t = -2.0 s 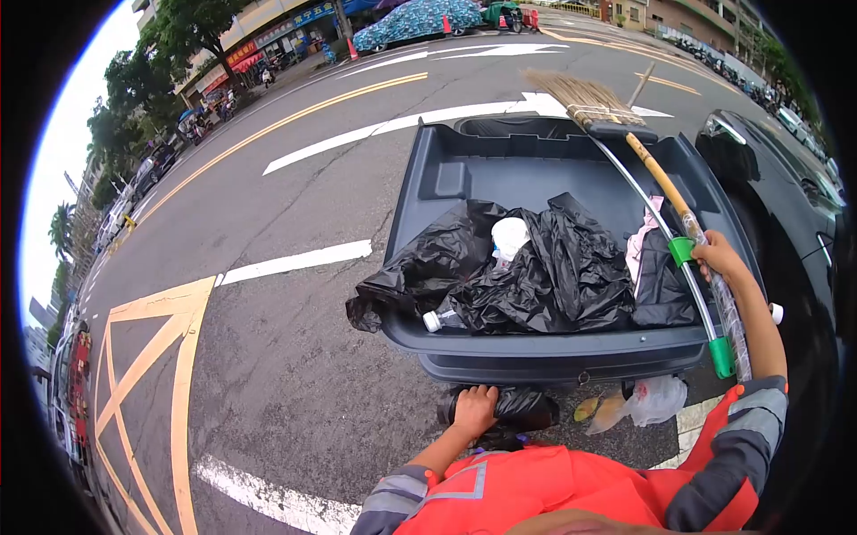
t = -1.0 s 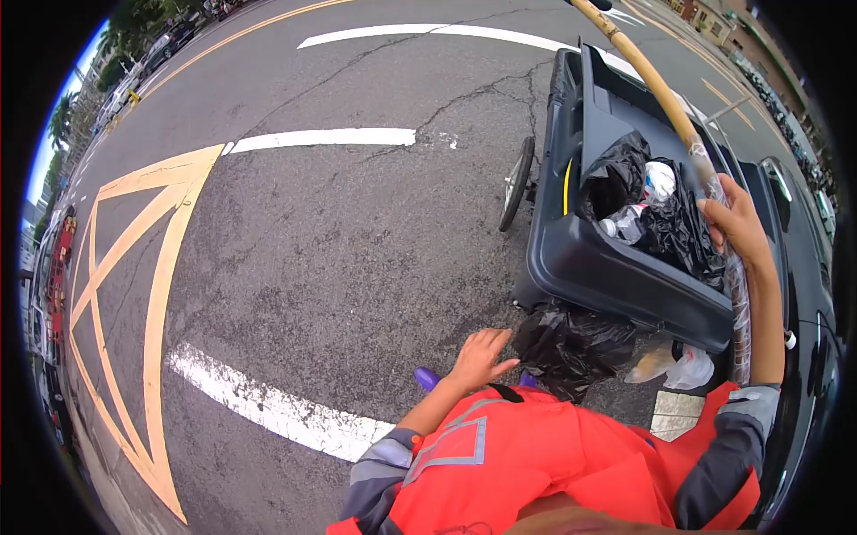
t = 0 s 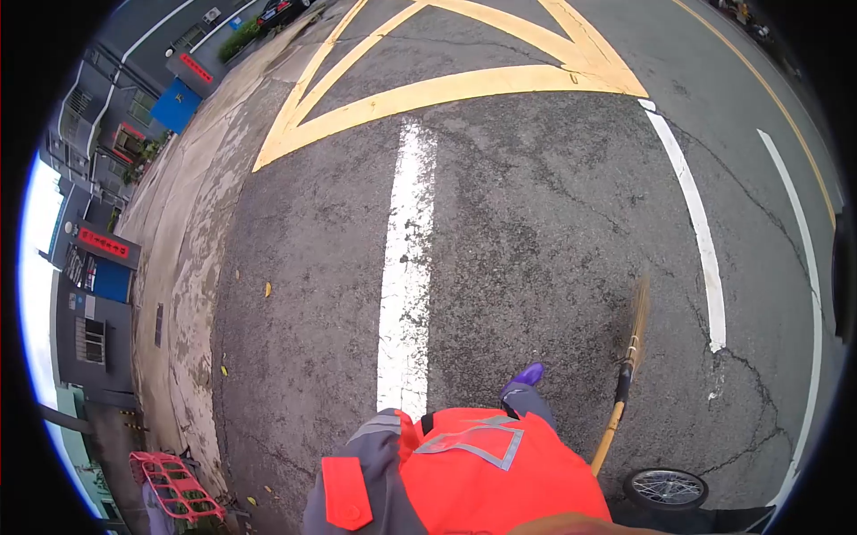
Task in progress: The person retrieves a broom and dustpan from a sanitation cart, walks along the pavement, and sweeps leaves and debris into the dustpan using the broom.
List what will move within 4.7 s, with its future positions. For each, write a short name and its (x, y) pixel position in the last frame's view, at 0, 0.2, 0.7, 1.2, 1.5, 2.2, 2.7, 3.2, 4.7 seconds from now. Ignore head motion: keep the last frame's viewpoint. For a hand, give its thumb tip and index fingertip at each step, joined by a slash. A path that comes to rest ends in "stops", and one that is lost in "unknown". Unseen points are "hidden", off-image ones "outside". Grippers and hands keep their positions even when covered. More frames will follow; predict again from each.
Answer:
straw broom with wooden handle: (621, 395) (645, 359) (711, 335) (763, 388) (747, 420) (779, 407) (772, 398) (765, 392) (762, 475)
left hand: (408, 414)/(402, 421) (456, 351)/(450, 359) (646, 307)/(639, 303) (655, 244)/(649, 242) (747, 307)/(742, 306) (775, 383)/(773, 396) (790, 368)/(789, 380) (780, 318)/(778, 313) (783, 435)/(784, 431)
right hand: (576, 479)/(575, 480) (613, 437)/(612, 439) (688, 436)/(687, 436) (741, 415)/(740, 420) (731, 429)/(728, 433) (802, 376)/(786, 386) (763, 387)/(766, 373) (771, 365)/(773, 360) (735, 516)/(737, 514)

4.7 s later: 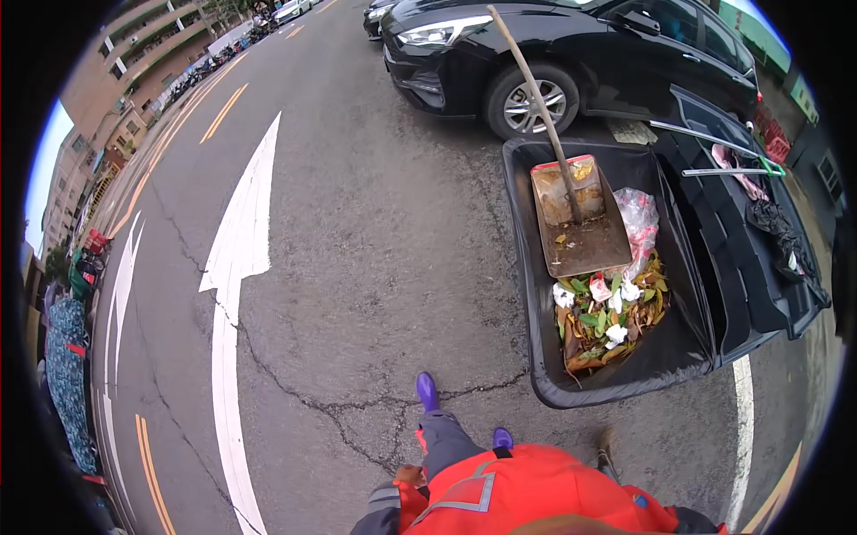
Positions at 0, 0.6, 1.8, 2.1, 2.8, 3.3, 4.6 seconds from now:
straw broom with wooden handle: (607, 457) (521, 450) (469, 397) (451, 411) (408, 519) outside outside
long-handled metal dustpan: (577, 214) (577, 214) (579, 210) (583, 199) (637, 269) (650, 505) (701, 454)
left hand: (415, 465)/(416, 472) (379, 263)/(378, 267) (539, 50)/(547, 61) (592, 40)/(586, 51) unknown
right hand: (586, 379)/(587, 382) (506, 484)/(502, 485) (419, 400)/(416, 406) (400, 403)/(395, 409) (368, 496)/(364, 498) outside outside

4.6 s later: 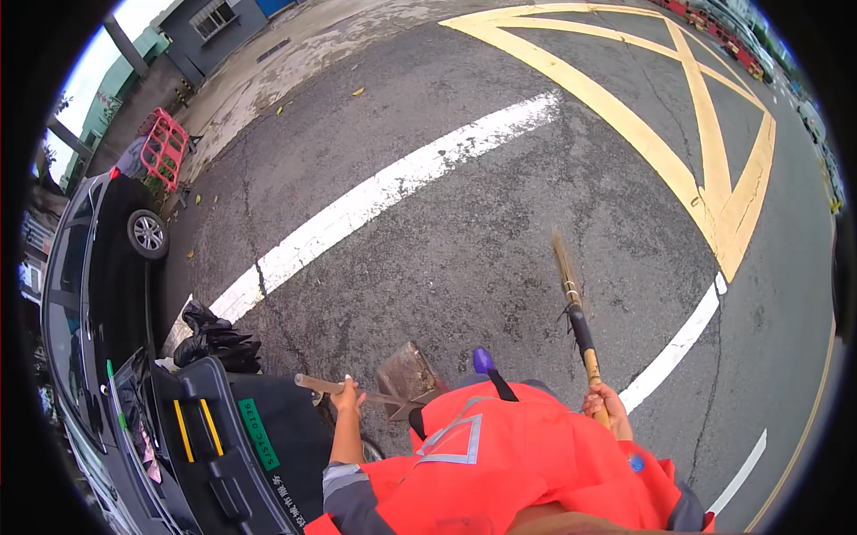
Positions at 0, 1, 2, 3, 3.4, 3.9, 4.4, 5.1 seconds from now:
straw broom with wooden handle: (587, 348) (445, 95) (389, 35) (369, 31) (368, 26) (387, 13) (402, 2) (390, 3)
long-handled metal dustpan: (408, 381) (356, 196) (335, 95) (333, 80) (333, 74) (338, 53) (345, 47) (349, 38)
yellow-orange leaf: (358, 92) (358, 92) (358, 92) (358, 92) (334, 113) (338, 92) (346, 80) (346, 73)
left hand: (347, 376)/(350, 382) (299, 172)/(304, 178) (300, 67)/(302, 71) (312, 48)/(313, 50) (313, 46)/(315, 49) (312, 32)/(313, 35) (319, 28)/(321, 30) (331, 22)/(332, 23)
right hand: (593, 389)/(597, 396) (461, 104)/(465, 105) (393, 38)/(395, 38) (375, 29)/(376, 28) (380, 15)/(382, 15) (392, 11)/(393, 10) (403, 2)/(403, 1) outside

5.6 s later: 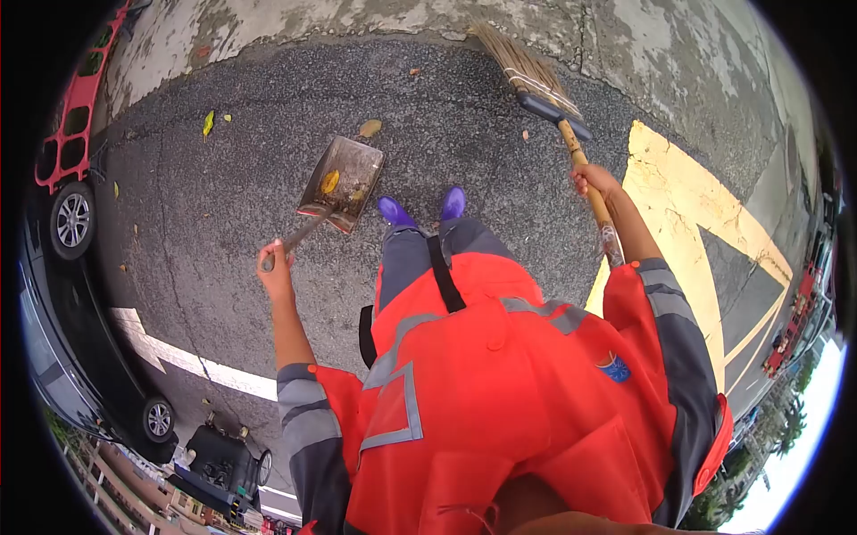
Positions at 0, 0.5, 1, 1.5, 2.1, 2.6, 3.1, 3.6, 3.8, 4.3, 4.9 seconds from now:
straw broom with wooden handle: (562, 124) (522, 149) (497, 235) (599, 274) (504, 178) (492, 129) (458, 90) (432, 86) (465, 90) (556, 55) (615, 52)
long-handled metal dustpan: (341, 185) (326, 187) (317, 195) (358, 169) (348, 67) (326, 44) (305, 41) (291, 43) (301, 30) outside outside
yellow-orange leaf: (331, 181) (329, 182) (326, 183) (331, 168) (338, 94) (339, 92) (331, 94) (318, 103) (320, 97) (367, 48) (396, 29)
left hand: (277, 242)/(279, 248) (268, 230)/(270, 236) (264, 230)/(269, 236) (222, 187)/(230, 198) (262, 70)/(261, 84) (281, 34)/(277, 47) (222, 61)/(225, 74) (249, 36)/(250, 47) (248, 29)/(249, 41) outside outside
right hand: (571, 172)/(575, 175) (553, 208)/(558, 207) (541, 305)/(545, 299) (580, 317)/(584, 321) (520, 257)/(523, 262) (504, 201)/(507, 204) (485, 159)/(490, 160) (478, 142)/(487, 140) (502, 160)/(507, 158) (559, 109)/(565, 114) (637, 102)/(636, 109)

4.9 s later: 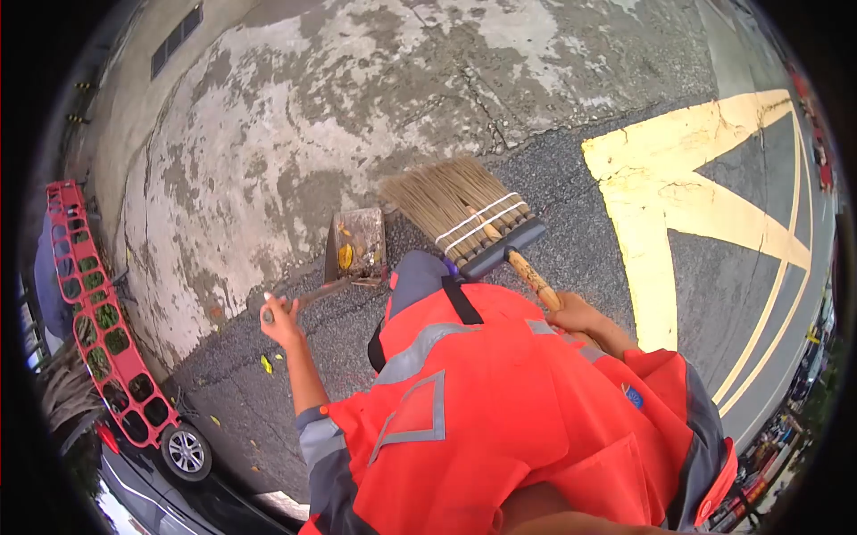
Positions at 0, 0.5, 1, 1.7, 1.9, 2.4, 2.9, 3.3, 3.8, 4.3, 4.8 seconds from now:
straw broom with wooden handle: (512, 254) (613, 95) (677, 69) (719, 53) (735, 64) (754, 81) (759, 75) (768, 85) (779, 97) stops
long-handled metal dustpan: (358, 249) (417, 88) outside outside outside (717, 19) (734, 30) (745, 38) (758, 52) (769, 61) (771, 59)
yellow-orange leaf: (345, 255) (428, 91) outside outside outside (714, 15) (733, 26) (743, 35) (757, 50) (769, 59) (770, 56)
left hand: (268, 294)/(279, 302) (331, 58)/(335, 73) outside outside outside outside outside unknown
right hand: (548, 316)/(552, 313) (609, 141)/(612, 145) (669, 80)/(672, 84) (715, 54)/(717, 56) (731, 62)/(733, 64) (751, 79)/(752, 80) (761, 80)/(761, 82) (771, 92)/(772, 94) (781, 102)/(781, 104) (785, 107)/(786, 109) (790, 104)/(790, 105)

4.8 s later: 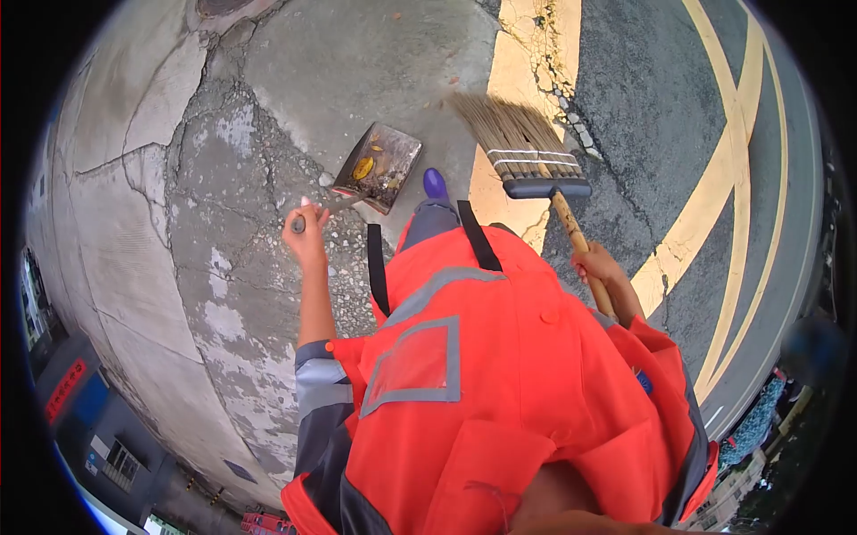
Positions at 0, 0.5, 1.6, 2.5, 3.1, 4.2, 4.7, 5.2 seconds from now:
straw broom with wooden handle: (556, 195) (552, 154) (557, 117) (558, 53) outside outside hidden hidden
long-handled metal dustpan: (376, 169) (393, 113) (423, 91) (404, 10) outside outside hidden hidden
yellow-orange leaf: (363, 167) (379, 109) (416, 88) (392, 7) outside outside hidden hidden
left hand: (305, 203)/(315, 212) (337, 120)/(341, 138) (344, 97)/(352, 108) (360, 12)/(366, 25) outside outside unknown
right hand: (573, 260)/(577, 259) (573, 211)/(579, 215) (612, 155)/(613, 151) (608, 90)/(613, 94) (564, 7)/(570, 12) outside unknown

